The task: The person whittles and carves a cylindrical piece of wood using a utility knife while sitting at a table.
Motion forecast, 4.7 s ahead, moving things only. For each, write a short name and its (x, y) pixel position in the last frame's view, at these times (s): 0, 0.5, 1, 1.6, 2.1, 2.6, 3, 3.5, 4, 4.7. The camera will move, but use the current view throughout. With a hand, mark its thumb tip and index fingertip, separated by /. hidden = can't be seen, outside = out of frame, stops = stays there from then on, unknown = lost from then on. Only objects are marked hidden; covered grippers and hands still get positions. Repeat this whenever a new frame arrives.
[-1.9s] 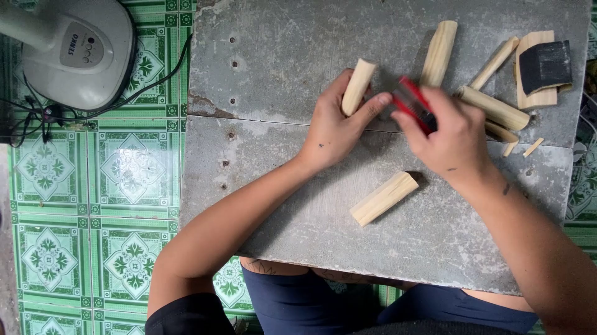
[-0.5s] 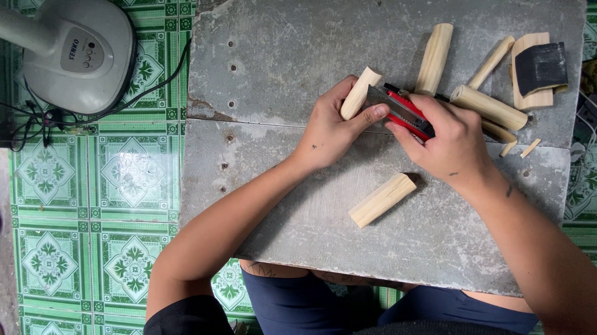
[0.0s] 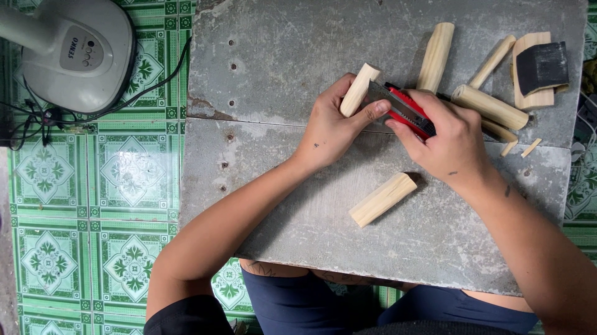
short pale wooden dowel: (359, 90) (348, 87) (367, 92) (369, 99) (369, 99) (367, 100) (365, 100) (352, 92) (361, 101) (365, 109)
left hand: (386, 103)/(360, 110) (382, 102)/(358, 101) (394, 124)/(377, 99) (395, 124)/(372, 109) (396, 122)/(369, 115) (394, 120)/(365, 115) (395, 119)/(363, 116) (391, 102)/(354, 116) (394, 120)/(377, 92) (397, 122)/(377, 120)
right hand: (389, 119)/(400, 96) (387, 119)/(401, 104) (388, 122)/(391, 103) (391, 121)/(396, 100) (390, 117)/(396, 96) (393, 118)/(404, 94) (390, 117)/(406, 93) (392, 111)/(414, 84) (395, 118)/(400, 100) (393, 124)/(399, 98)

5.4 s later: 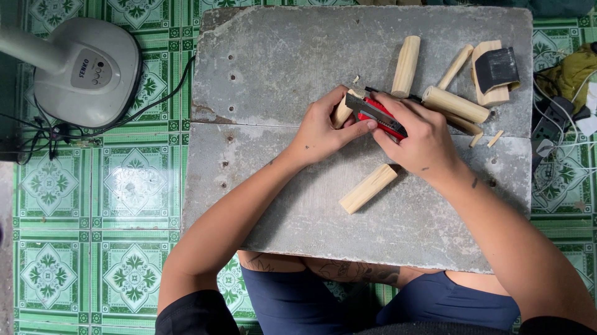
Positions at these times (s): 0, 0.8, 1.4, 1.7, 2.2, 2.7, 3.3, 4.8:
short pale wooden dowel: (345, 108) (330, 95) (337, 101) (343, 105) (345, 103) (335, 98) stops
red utility knife: (378, 114) (386, 101) (379, 115) (373, 119) (375, 118) (377, 109) (374, 117) (379, 110)
left hand: (372, 122)/(355, 114) (363, 97)/(345, 111) (364, 123)/(351, 111) (365, 128)/(354, 118) (375, 124)/(354, 111) (375, 116)/(344, 108) (373, 124)/(352, 110) (377, 116)/(347, 108)

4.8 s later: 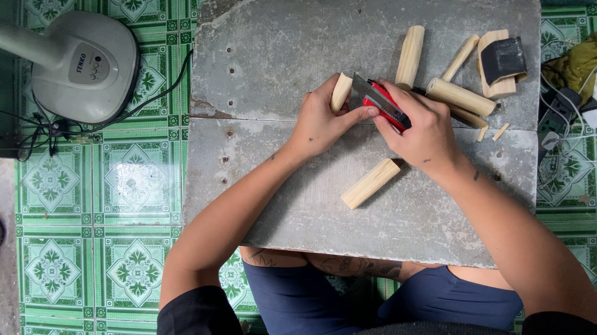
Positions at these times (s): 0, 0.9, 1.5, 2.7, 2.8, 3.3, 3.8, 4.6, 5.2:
left hand: (379, 110)/(349, 102) (371, 120)/(354, 97) (374, 120)/(354, 101) (378, 117)/(348, 103) (375, 116)/(346, 103) (379, 109)/(346, 101) (373, 116)/(353, 90) (372, 118)/(356, 97) (375, 119)/(349, 104)
right hand: (376, 111)/(375, 81) (371, 118)/(367, 92) (372, 119)/(369, 93) (375, 116)/(373, 89) (376, 116)/(374, 89) (375, 111)/(376, 88) (373, 115)/(370, 91) stops

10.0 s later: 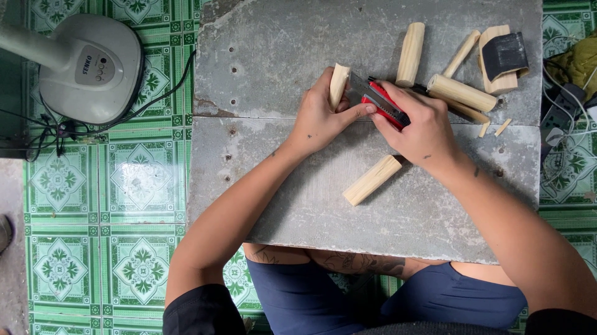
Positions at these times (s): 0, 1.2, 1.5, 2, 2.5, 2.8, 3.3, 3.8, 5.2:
short pale wooden dowel: (338, 87) (337, 90) (333, 91) (336, 86) (331, 81) (324, 75) (326, 74) (328, 92) (329, 125)
red utility knife: (381, 100) (383, 98) (380, 106) (380, 110) (382, 104) (388, 104) (390, 105) (392, 96) (387, 115)
left hand: (373, 108)/(347, 92) (372, 98)/(345, 99) (338, 85)/(350, 80) (333, 104)/(353, 56) (325, 94)/(338, 48) (329, 91)/(325, 47) (333, 82)/(332, 43) (336, 87)/(343, 62) (338, 116)/(340, 85)
right hand: (375, 110)/(375, 85) (374, 110)/(378, 87) (369, 113)/(372, 90) (367, 118)/(372, 96) (368, 118)/(374, 99) (373, 113)/(379, 110) (375, 114)/(381, 112) (384, 115)/(386, 110) (380, 135)/(382, 127)

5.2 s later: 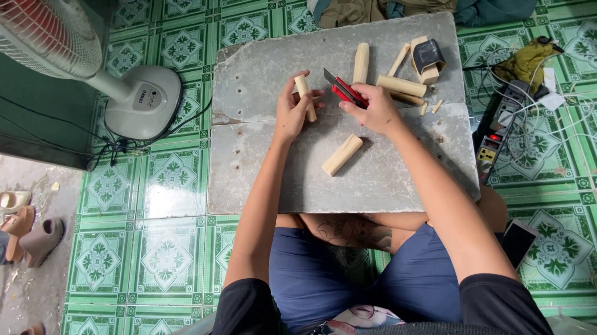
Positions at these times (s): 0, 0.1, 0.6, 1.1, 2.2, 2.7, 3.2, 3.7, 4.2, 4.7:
short pale wooden dowel: (306, 99) (306, 97) (308, 96) (308, 95) (311, 80) (319, 78) (324, 82) stops
left hand: (310, 90)/(310, 71) (311, 87)/(307, 69) (313, 84)/(309, 75) (312, 84)/(306, 70) (318, 73)/(322, 69) (329, 89)/(334, 60) (340, 96)/(339, 78) stops
right hand: (343, 105)/(344, 101) (344, 105)/(345, 101) (345, 103)/(346, 98) (346, 98)/(347, 93) (342, 96)/(343, 79) stops

